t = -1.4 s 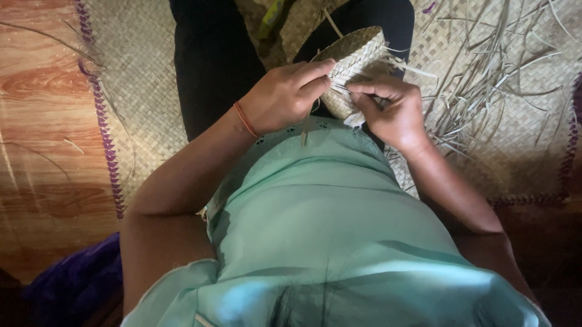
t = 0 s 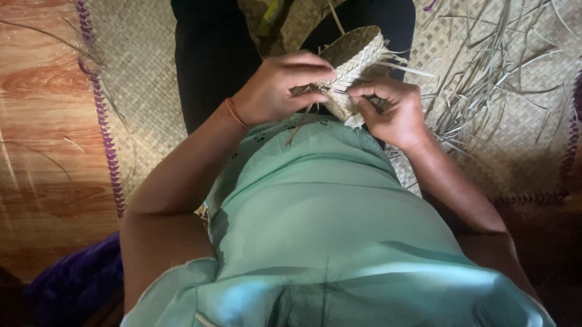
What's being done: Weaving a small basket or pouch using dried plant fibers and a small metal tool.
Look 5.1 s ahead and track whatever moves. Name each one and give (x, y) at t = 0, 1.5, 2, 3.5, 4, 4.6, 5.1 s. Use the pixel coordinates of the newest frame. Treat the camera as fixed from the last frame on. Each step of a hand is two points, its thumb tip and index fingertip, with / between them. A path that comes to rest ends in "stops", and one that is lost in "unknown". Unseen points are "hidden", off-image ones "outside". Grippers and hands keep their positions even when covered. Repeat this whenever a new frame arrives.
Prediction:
small woven basket: (351, 73) (348, 71) (344, 70) (347, 56) (337, 45) (330, 40) (330, 40)
small thin metal tool: (344, 92) (347, 100) (343, 98) (361, 82) (344, 79) stops
left hand: (324, 102)/(337, 74) (314, 99)/(323, 56) (313, 98)/(322, 50) (329, 86)/(308, 61) (326, 80)/(305, 62) (327, 79)/(316, 74) (326, 79)/(315, 58)
right hand: (356, 100)/(352, 92) (361, 107)/(355, 101) (359, 105)/(354, 98) (354, 88)/(357, 77) (353, 84)/(343, 69) (348, 83)/(343, 76) (350, 82)/(348, 75)

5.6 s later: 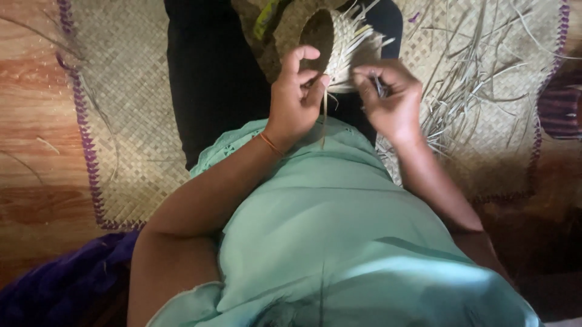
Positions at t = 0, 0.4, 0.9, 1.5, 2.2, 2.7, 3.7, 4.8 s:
small woven basket: (338, 49) (340, 47) (337, 47) (341, 48) (342, 46) (341, 45) (343, 47) (355, 64)
small thin metal tool: (378, 86) (363, 91) (359, 98) (355, 92) (346, 87) (346, 86) (352, 86) (367, 87)
left hand: (327, 83)/(316, 54) (331, 88)/(315, 50) (327, 87)/(317, 82) (331, 95)/(319, 42) (333, 92)/(321, 43) (331, 91)/(318, 43) (335, 89)/(321, 34) (334, 92)/(322, 34)
right hand: (357, 78)/(358, 72) (340, 86)/(344, 74) (336, 86)/(336, 84) (352, 90)/(350, 88) (350, 92)/(351, 80) (349, 89)/(350, 82) (354, 89)/(354, 80) (361, 90)/(365, 86)

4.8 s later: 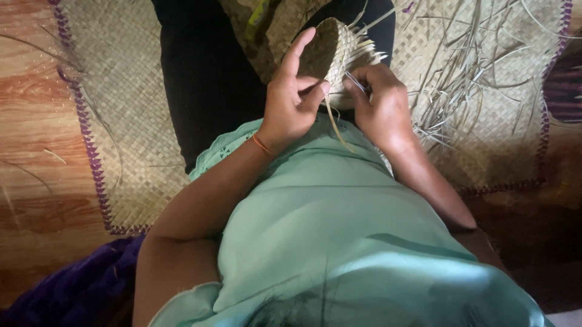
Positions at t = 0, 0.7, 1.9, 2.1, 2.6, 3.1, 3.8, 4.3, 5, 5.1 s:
small woven basket: (342, 60) (340, 72) (344, 73) stops
small thin metal tool: (356, 83) (378, 101) (386, 89) (388, 87) (403, 78) (418, 84) (347, 83) (343, 84) (340, 87) (338, 87)
left hand: (323, 90)/(305, 33) (326, 85)/(315, 29) (328, 97)/(319, 30) (329, 96)/(323, 32) (335, 90)/(326, 36) (331, 79)/(335, 51) (326, 81)/(334, 55) (324, 82)/(332, 58) (326, 85)/(335, 60) (327, 85)/(337, 62)
right hand: (352, 86)/(355, 82) (350, 102)/(357, 98) (353, 92)/(354, 92) (354, 93)/(355, 90) (367, 82)/(370, 81) (372, 87)/(370, 86) (371, 101)/(356, 86) (367, 94)/(351, 87) (361, 97)/(349, 88) (361, 98)/(347, 90)

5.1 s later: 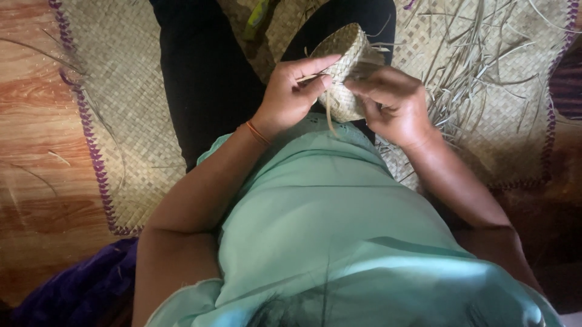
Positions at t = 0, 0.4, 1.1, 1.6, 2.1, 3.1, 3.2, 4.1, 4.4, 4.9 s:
small thin metal tool: (340, 84) (349, 90) (345, 93) (344, 93) (340, 91) (349, 97) (349, 97) (359, 88) (371, 89) (355, 90)
left hand: (329, 82)/(339, 58) (332, 105)/(344, 52) (324, 96)/(334, 91) (335, 98)/(321, 96) (326, 92)/(324, 90) (336, 100)/(330, 95) (340, 99)/(332, 96) (328, 92)/(329, 81) (329, 90)/(330, 81) (328, 90)/(325, 70)
right hand: (364, 94)/(349, 86) (371, 93)/(361, 89) (363, 91)/(357, 91) (357, 98)/(352, 95) (357, 98)/(350, 90) (363, 101)/(355, 96) (366, 101)/(359, 97) (370, 98)/(356, 90) (348, 100)/(349, 88) (338, 97)/(345, 83)

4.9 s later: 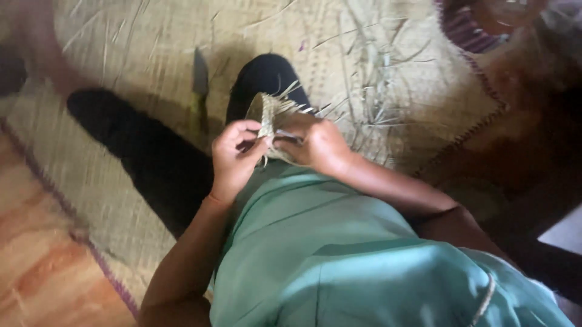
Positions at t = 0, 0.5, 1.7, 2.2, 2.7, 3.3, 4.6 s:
small thin metal tool: (287, 135) (287, 140) (283, 140) (281, 136) (310, 121) (322, 119) (311, 131)
left hand: (270, 142)/(261, 128) (269, 149)/(258, 116) (268, 154)/(255, 119) (273, 148)/(264, 134) (265, 143)/(254, 106) (265, 145)/(251, 117) (275, 139)/(265, 102)
right hand: (275, 146)/(277, 134) (276, 147)/(278, 138) (274, 154)/(279, 146) (275, 144)/(287, 147) (297, 136)/(298, 132) (308, 132)/(307, 130) (296, 139)/(293, 140)

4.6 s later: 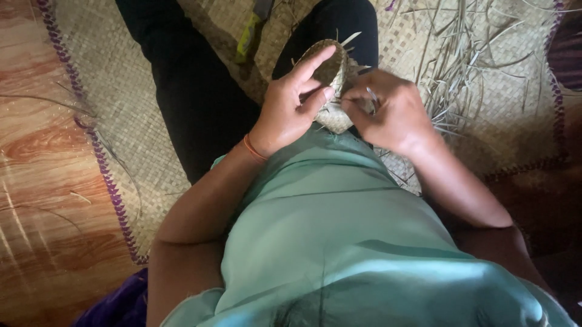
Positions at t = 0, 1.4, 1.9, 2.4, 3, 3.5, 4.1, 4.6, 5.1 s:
small thin metal tool: (372, 95) (364, 98) (336, 86) (331, 87) (330, 87) (323, 85) (328, 90) (321, 88) (323, 87)
left hand: (329, 96)/(332, 48) (310, 79)/(317, 48) (315, 85)/(321, 55) (315, 86)/(321, 56) (314, 89)/(321, 60) (309, 102)/(318, 62) (312, 94)/(314, 95) (302, 90)/(302, 83) (300, 92)/(301, 84)
right hand: (352, 101)/(349, 101) (362, 113)/(364, 81) (372, 95)/(351, 90) (372, 97)/(347, 89) (366, 97)/(339, 91) (362, 91)/(335, 85) (348, 91)/(333, 94) (344, 96)/(331, 90) (345, 97)/(332, 90)

